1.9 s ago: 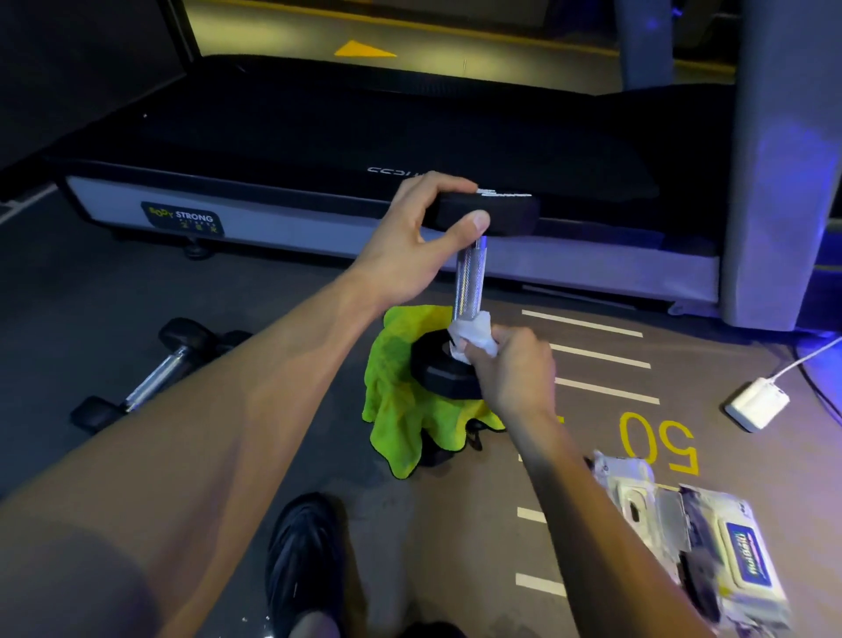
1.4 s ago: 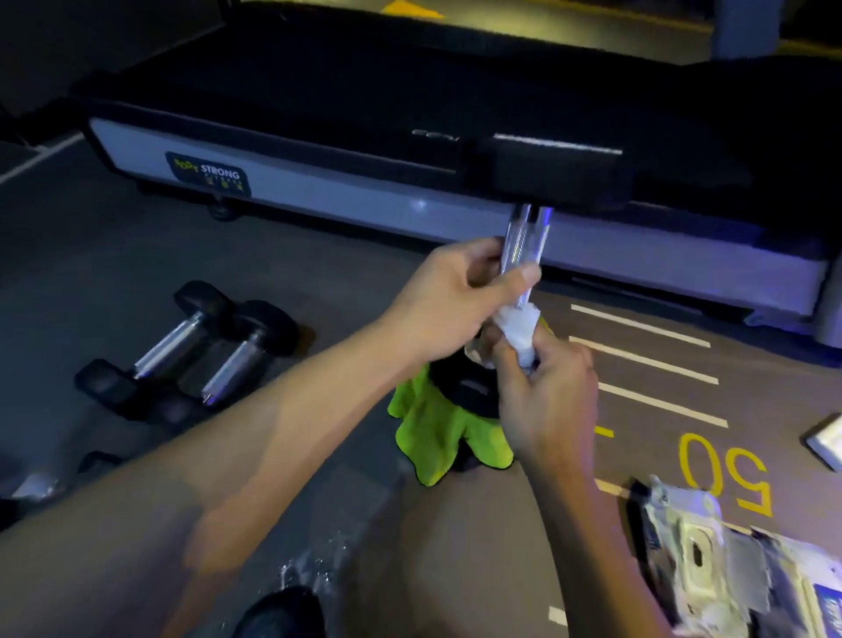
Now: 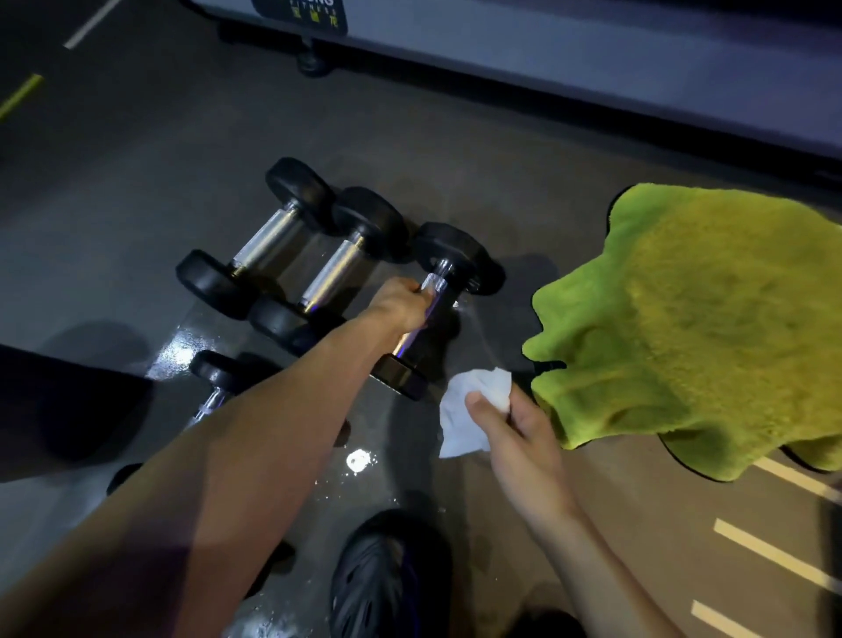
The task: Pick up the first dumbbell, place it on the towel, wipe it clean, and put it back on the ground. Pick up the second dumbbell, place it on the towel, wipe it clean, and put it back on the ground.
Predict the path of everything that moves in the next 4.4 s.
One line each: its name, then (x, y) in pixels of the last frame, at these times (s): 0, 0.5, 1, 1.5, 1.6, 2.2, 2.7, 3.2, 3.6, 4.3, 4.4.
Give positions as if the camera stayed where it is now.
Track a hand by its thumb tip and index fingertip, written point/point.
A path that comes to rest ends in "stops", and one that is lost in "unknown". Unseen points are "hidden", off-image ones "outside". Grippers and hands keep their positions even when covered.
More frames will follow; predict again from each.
small black dumbbell with knurled chrome handle: hidden (244, 524) (255, 503) (263, 494) (280, 473) outside outside outside outside outside outside
white wet wipe: (471, 409) (399, 509) (389, 556) (421, 531) (461, 517) outside outside outside outside outside outside
left hand: (430, 290)/(426, 307) (253, 471)/(247, 484) (284, 448)/(283, 454) (285, 426)/(293, 443) (296, 395)/(309, 406) outside outside outside outside outside outside
right hand: (469, 393)/(462, 393) (413, 500)/(392, 491) (396, 543)/(384, 515) (434, 507)/(416, 504) (478, 497)/(458, 506) outside outside outside outside outside outside

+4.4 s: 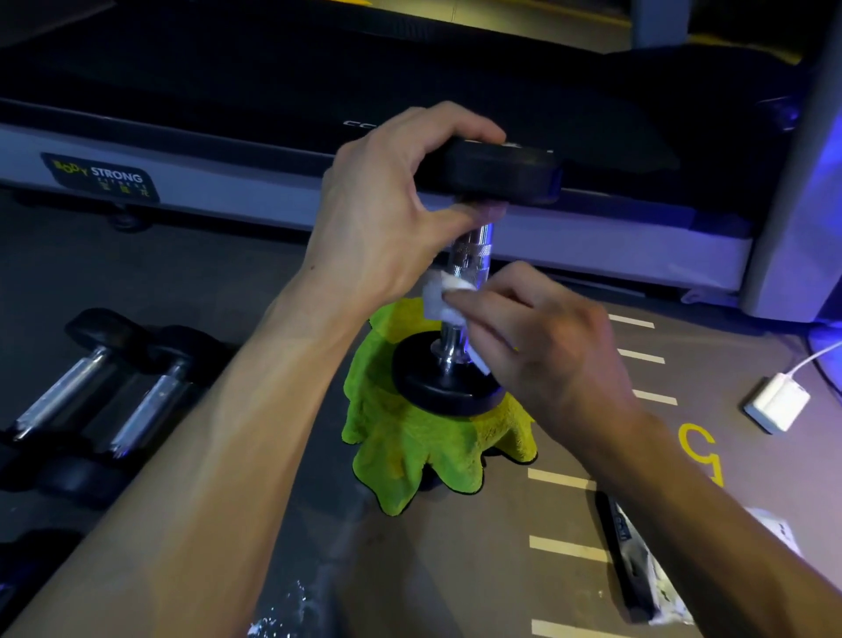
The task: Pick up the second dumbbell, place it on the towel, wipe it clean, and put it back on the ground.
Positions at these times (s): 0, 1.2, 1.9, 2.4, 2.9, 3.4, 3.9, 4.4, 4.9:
white wet wipe: (450, 301) (436, 359) (428, 362) (440, 344) (441, 332) (457, 246) (445, 230) (468, 223) (439, 214)
left hand: (500, 203)/(490, 139) (497, 221)/(491, 146) (492, 215)/(484, 145) (494, 215)/(488, 144) (469, 127)/(489, 134) (442, 109)/(480, 126) (442, 109)/(475, 123) stops
right hand: (474, 319)/(454, 296) (479, 375)/(452, 383) (458, 364)/(444, 351) (467, 349)/(449, 330) (462, 337)/(450, 324) (480, 270)/(478, 213) (448, 280)/(453, 216) (452, 264)/(484, 212) (475, 226)/(469, 207)

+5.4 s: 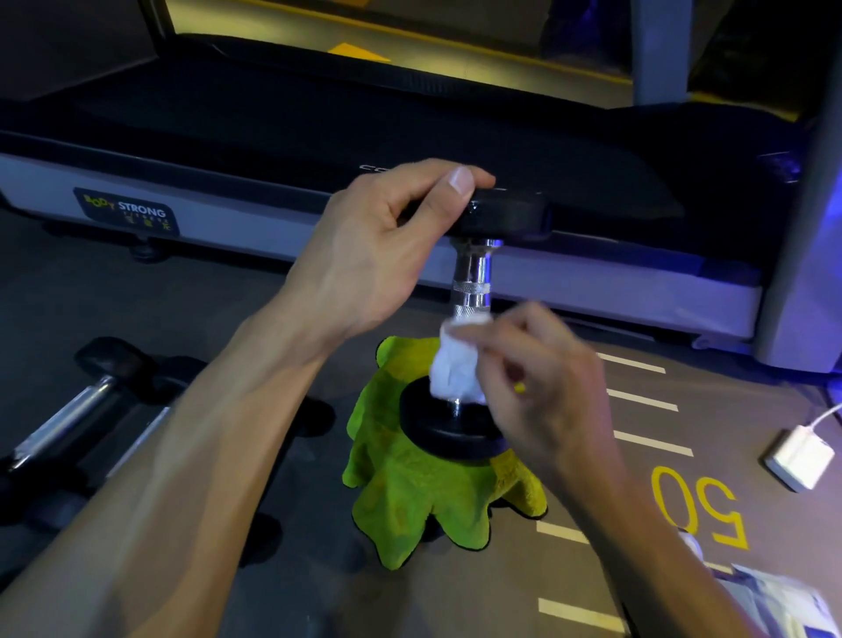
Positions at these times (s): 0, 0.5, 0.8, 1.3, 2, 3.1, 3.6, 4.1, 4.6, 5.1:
small black dumbbell with knurled chrome handle: (470, 320) (464, 325) (459, 327) (454, 332) (475, 350) (471, 345) (469, 337) (467, 329) (464, 331) (457, 331)
white wet wipe: (458, 360) (459, 311) (434, 300) (455, 403) (434, 435) (491, 416) (467, 358) (478, 366) (475, 292) (455, 293)
left hand: (455, 169)/(485, 181) (477, 199)/(476, 186) (460, 202)/(460, 185) (458, 223)/(465, 195) (502, 248)/(512, 220) (495, 227)/(516, 205) (490, 218)/(507, 196) (477, 205)/(492, 189) (477, 209)/(495, 191) (462, 205)/(478, 193)
right hand: (488, 351)/(451, 330) (456, 336)/(479, 274) (446, 324)/(455, 269) (479, 400)/(458, 399) (443, 436)/(441, 444) (479, 414)/(480, 408) (478, 341)/(484, 337) (496, 382)/(487, 342) (458, 356)/(479, 286) (438, 354)/(478, 266)

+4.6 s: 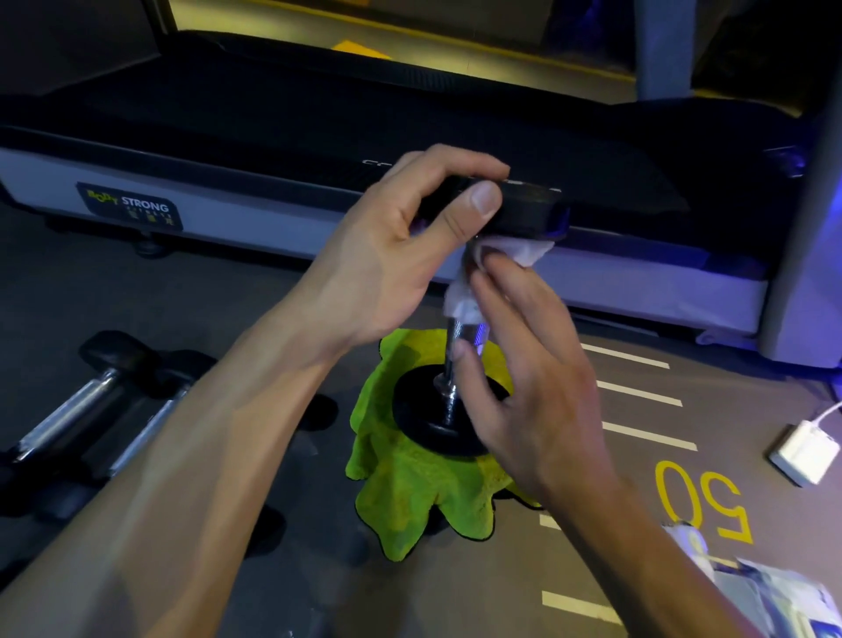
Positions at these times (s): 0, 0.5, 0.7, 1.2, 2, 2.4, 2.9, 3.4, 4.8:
small black dumbbell with knurled chrome handle: (468, 316) (462, 316) (454, 314) (446, 324) (436, 324) (431, 318) (437, 325) (433, 325) (446, 320)
white wet wipe: (479, 278) (460, 277) (461, 321) (465, 375) (458, 317) (444, 302) (447, 294) (404, 319) (465, 270)
left hand: (482, 191)/(499, 174) (467, 186)/(482, 177) (439, 191)/(461, 179) (470, 213)/(454, 189) (441, 220)/(439, 182) (427, 203)/(424, 174) (444, 225)/(441, 189) (446, 224)/(443, 186) (480, 213)/(456, 185)
right hand: (462, 342)/(483, 271) (442, 340)/(483, 250) (447, 362)/(475, 290) (469, 386)/(477, 390) (461, 330)/(470, 315) (451, 299)/(461, 291) (455, 283)/(447, 281) (422, 254)/(412, 242) (418, 256)/(423, 258)

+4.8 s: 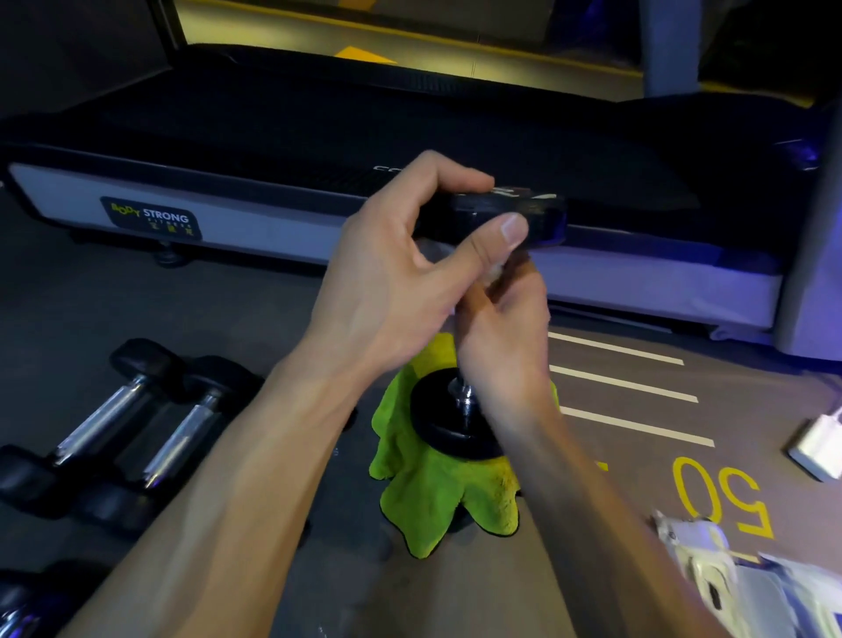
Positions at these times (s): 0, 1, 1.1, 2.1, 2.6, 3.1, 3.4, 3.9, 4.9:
small black dumbbell with knurled chrome handle: (476, 324) (484, 329) (484, 328) (492, 331) (491, 328) (496, 330) (492, 332) (515, 347) (502, 346)
white wet wipe: (489, 275) (460, 317) (452, 315) (470, 351) (486, 334) (485, 323) (489, 381) (491, 396) (515, 400)
left hand: (510, 222)/(483, 195) (503, 227)/(485, 197) (510, 227)/(488, 196) (520, 231)/(498, 197) (529, 230)/(499, 200) (542, 233)/(507, 201) (535, 237)/(500, 205) (579, 252)/(538, 216) (560, 255)/(521, 215)
right hand: (444, 263)/(448, 264) (484, 236)/(455, 242) (493, 250)/(474, 255) (455, 284)/(445, 318) (479, 323)/(460, 299) (455, 321)/(461, 356) (463, 393)/(465, 371) (476, 398)/(461, 386) (496, 399)/(509, 419)

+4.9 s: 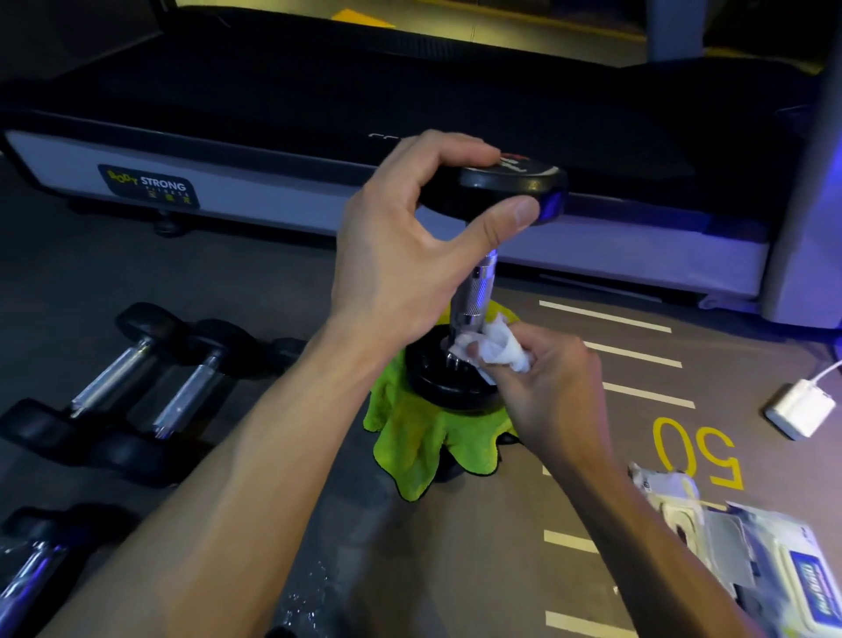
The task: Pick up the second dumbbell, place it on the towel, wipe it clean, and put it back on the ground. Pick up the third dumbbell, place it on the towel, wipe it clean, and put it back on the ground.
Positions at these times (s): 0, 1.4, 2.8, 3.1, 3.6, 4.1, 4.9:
small black dumbbell with knurled chrome handle: (472, 287) (319, 330) outside outside outside hidden hidden
small black dumbbell with knurled chrome handle: (22, 588) (22, 588) outside outside (3, 450) (505, 228) (549, 260)
white wet wipe: (492, 347) (421, 367) (240, 551) (266, 552) (293, 501) (577, 365) (586, 322)
left hand: (524, 200)/(491, 166) (331, 306)/(332, 313) (19, 570)/outside (52, 551)/(21, 580) (34, 404)/(35, 396) (498, 195)/(483, 181) (538, 215)/(543, 141)
right hand: (474, 346)/(486, 364) (398, 365)/(396, 384) (236, 532)/(245, 529) (269, 534)/(262, 534) (295, 473)/(301, 473) (590, 357)/(579, 322) (583, 338)/(575, 305)

